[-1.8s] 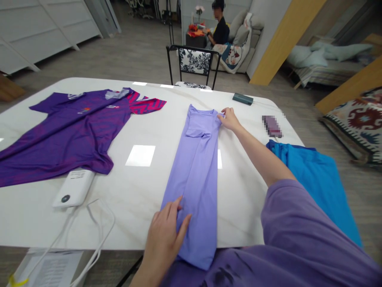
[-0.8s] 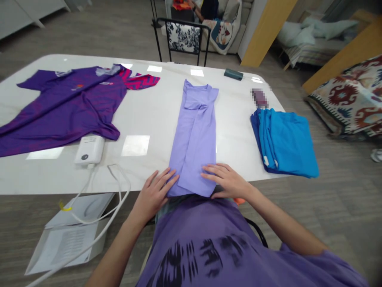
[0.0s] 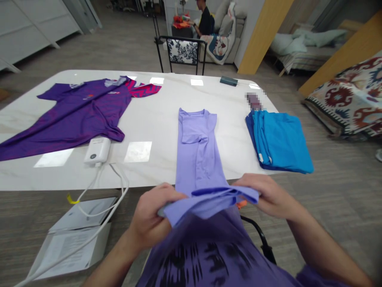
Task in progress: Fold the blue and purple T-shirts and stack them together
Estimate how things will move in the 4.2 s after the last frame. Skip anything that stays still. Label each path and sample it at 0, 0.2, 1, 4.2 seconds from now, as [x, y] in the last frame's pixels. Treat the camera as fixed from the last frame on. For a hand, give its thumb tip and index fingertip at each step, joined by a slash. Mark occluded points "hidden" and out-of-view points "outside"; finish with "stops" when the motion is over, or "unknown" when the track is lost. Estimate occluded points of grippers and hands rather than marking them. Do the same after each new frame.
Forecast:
lavender T-shirt: [200, 163] [203, 144] [198, 145] [274, 147]
left hand: [181, 207]/[191, 197] [179, 117]/[179, 127] [192, 127]/[188, 117] [209, 119]/[200, 107]
right hand: [239, 195]/[228, 191] [226, 114]/[222, 121] [204, 115]/[206, 115] [257, 115]/[255, 106]

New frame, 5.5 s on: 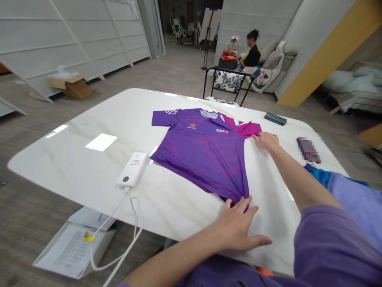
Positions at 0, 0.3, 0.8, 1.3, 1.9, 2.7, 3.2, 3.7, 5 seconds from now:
purple jersey with pink-striped sleeve: [203, 151] [219, 160] [221, 178] [223, 181] [229, 194] [210, 184] [212, 183] [214, 181] [206, 175]
left hand: [274, 245]/[265, 209] [231, 189]/[232, 179] [180, 209]/[182, 202] [170, 197]/[173, 185] [161, 225]/[163, 217] [184, 129]/[181, 125] [186, 125]/[181, 122] [189, 121]/[182, 114] [155, 216]/[149, 218]
right hand: [249, 129]/[250, 132] [253, 170]/[255, 160] [264, 246]/[263, 218] [279, 250]/[274, 241] [304, 264]/[295, 257] [262, 144]/[265, 142] [256, 138]/[258, 134] [260, 135]/[264, 128] [157, 134]/[166, 130]

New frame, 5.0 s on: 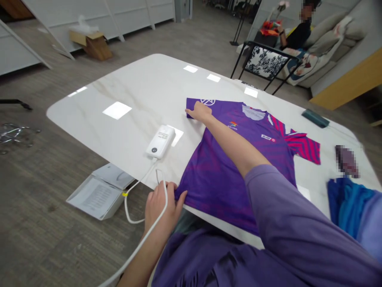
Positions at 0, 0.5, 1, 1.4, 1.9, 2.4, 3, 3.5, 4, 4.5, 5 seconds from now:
purple jersey with pink-striped sleeve: [239, 163] [236, 161] [264, 180] [263, 178] [262, 177] [261, 175] [261, 171] [252, 173] [268, 175] [253, 170] [236, 176]
left hand: [183, 191]/[177, 191] [198, 193]/[197, 197] [259, 238]/[258, 227] [247, 207]/[252, 186] [247, 211]/[252, 185] [246, 211]/[256, 184] [267, 215]/[271, 199] [317, 262]/[313, 248] [312, 250]/[319, 245] [262, 232]/[264, 222] [253, 127]/[251, 126]
right hand: [187, 111]/[196, 108] [206, 92]/[208, 97] [284, 128]/[287, 128] [271, 136]/[281, 129] [289, 126]/[290, 126] [249, 115]/[250, 107] [294, 122]/[296, 121] [316, 143]/[319, 143] unknown

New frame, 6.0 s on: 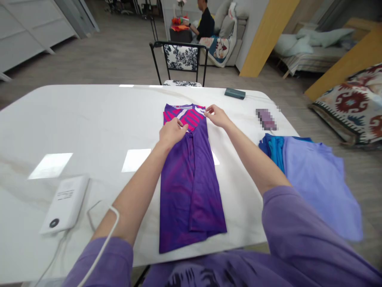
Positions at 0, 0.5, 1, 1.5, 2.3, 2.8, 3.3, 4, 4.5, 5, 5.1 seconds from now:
purple jersey with pink-striped sleeve: [190, 177] [190, 176] [190, 176] [191, 173] [191, 173] [192, 182] [196, 224] [192, 173] [191, 170] outside outside
left hand: [187, 125]/[181, 127] [200, 142]/[196, 144] [197, 145]/[191, 145] [205, 189]/[198, 181] [197, 265]/[195, 229] [165, 284]/[183, 276] outside [169, 150]/[159, 147] [174, 139]/[163, 134] unknown
right hand: [205, 115]/[206, 113] [215, 249]/[216, 232] [229, 247]/[226, 244] [222, 255]/[216, 237] [225, 270]/[218, 236] [237, 264]/[226, 262] outside [203, 145]/[208, 139] unknown

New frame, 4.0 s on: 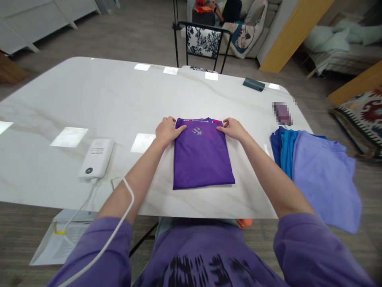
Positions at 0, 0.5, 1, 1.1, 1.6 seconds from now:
purple jersey with pink-striped sleeve: [202, 153] [204, 145] outside outside [330, 181]
left hand: [185, 127]/[176, 123] [196, 112]/[185, 107] unknown

